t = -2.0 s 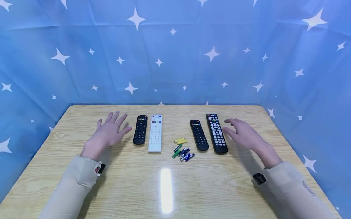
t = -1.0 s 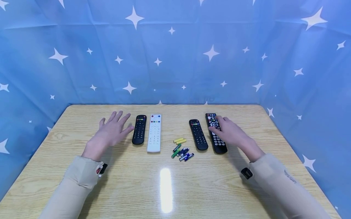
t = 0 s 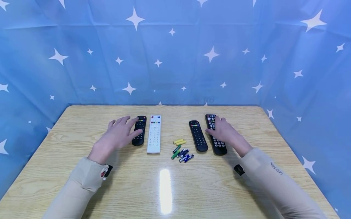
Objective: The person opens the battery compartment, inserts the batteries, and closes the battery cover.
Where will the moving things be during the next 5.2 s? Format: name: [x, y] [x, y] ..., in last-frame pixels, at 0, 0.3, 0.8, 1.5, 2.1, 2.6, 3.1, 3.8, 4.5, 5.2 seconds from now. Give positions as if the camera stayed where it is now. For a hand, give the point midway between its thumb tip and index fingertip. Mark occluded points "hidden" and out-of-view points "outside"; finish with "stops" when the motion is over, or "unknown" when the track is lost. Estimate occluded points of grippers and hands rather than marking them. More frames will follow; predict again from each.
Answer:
long black remote control: [216, 134] [216, 132] [215, 128] [207, 124] [200, 122] [194, 123] [189, 123] [188, 124] stops
left hand: [143, 124] [147, 125] [153, 128] [165, 134] [173, 139] [182, 141] [189, 138] [189, 135] [187, 139] [186, 139]
right hand: [217, 123] [218, 121] [217, 115] [211, 111] [206, 110] [202, 110] [197, 110] stops

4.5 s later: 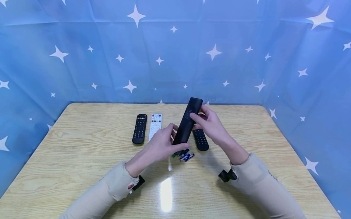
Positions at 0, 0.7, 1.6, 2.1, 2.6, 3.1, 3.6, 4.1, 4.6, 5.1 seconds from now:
black battery cover: [182, 137] [182, 138] [184, 140] [183, 141] [183, 141] [182, 141] [178, 142] [173, 145] [166, 157] [161, 161]
left hand: [188, 138] [187, 138] [189, 136] [187, 139] [187, 140] [188, 140] [185, 138] [181, 140] [174, 153] [170, 156]
right hand: [195, 110] [196, 109] [198, 109] [196, 108] [194, 108] [194, 108] [196, 108] [199, 107] [202, 107] [205, 105]

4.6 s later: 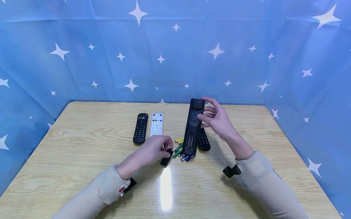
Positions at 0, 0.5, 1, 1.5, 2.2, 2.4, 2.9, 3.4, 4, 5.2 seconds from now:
long black remote control: [193, 127] [195, 125] [198, 123] [202, 122] [205, 121] [206, 121] [206, 121] [206, 121] [206, 121] [201, 123]
black battery cover: [167, 158] [162, 161] [161, 163] [163, 162] hidden hidden hidden hidden hidden hidden
blue and silver battery: [185, 158] [185, 158] [185, 158] [185, 158] [185, 158] [185, 158] [185, 158] [185, 158] [185, 156] [187, 144]
left hand: [175, 153] [171, 157] [169, 161] [167, 158] [176, 155] [181, 157] [189, 157] [190, 158] [190, 158] [193, 145]
right hand: [204, 107] [207, 105] [210, 103] [214, 102] [217, 102] [218, 102] [218, 102] [218, 102] [217, 102] [211, 105]

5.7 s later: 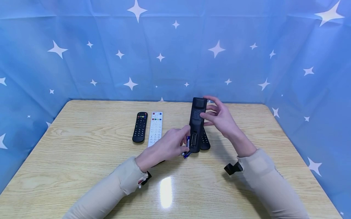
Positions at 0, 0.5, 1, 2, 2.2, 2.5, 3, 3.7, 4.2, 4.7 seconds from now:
long black remote control: [197, 125] [194, 126] [192, 127] [191, 126] [191, 126] [190, 126] [190, 126] [189, 125] stops
left hand: [194, 144] [194, 141] [193, 140] [191, 141] [193, 140] [192, 136] [191, 129] stops

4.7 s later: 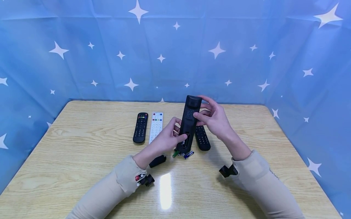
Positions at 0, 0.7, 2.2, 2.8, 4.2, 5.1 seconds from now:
long black remote control: [189, 124] [192, 123] [202, 116] stops
blue and silver battery: [184, 141] [188, 139] [197, 129] [196, 130] stops
blue and silver battery: [189, 155] [189, 155] [189, 153] [190, 157] [185, 151] [189, 141]
left hand: [190, 131] [192, 129] [192, 158] [191, 159] [185, 152] [189, 143]
right hand: [200, 104] [204, 102] [215, 99] stops

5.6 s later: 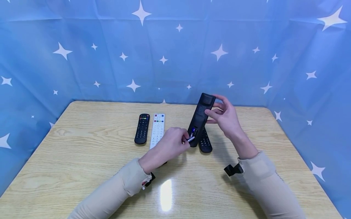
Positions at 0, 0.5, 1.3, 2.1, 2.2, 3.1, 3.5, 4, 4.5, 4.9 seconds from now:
left hand: [192, 142] [191, 140] [193, 137] [194, 138] [195, 139] [194, 131] stops

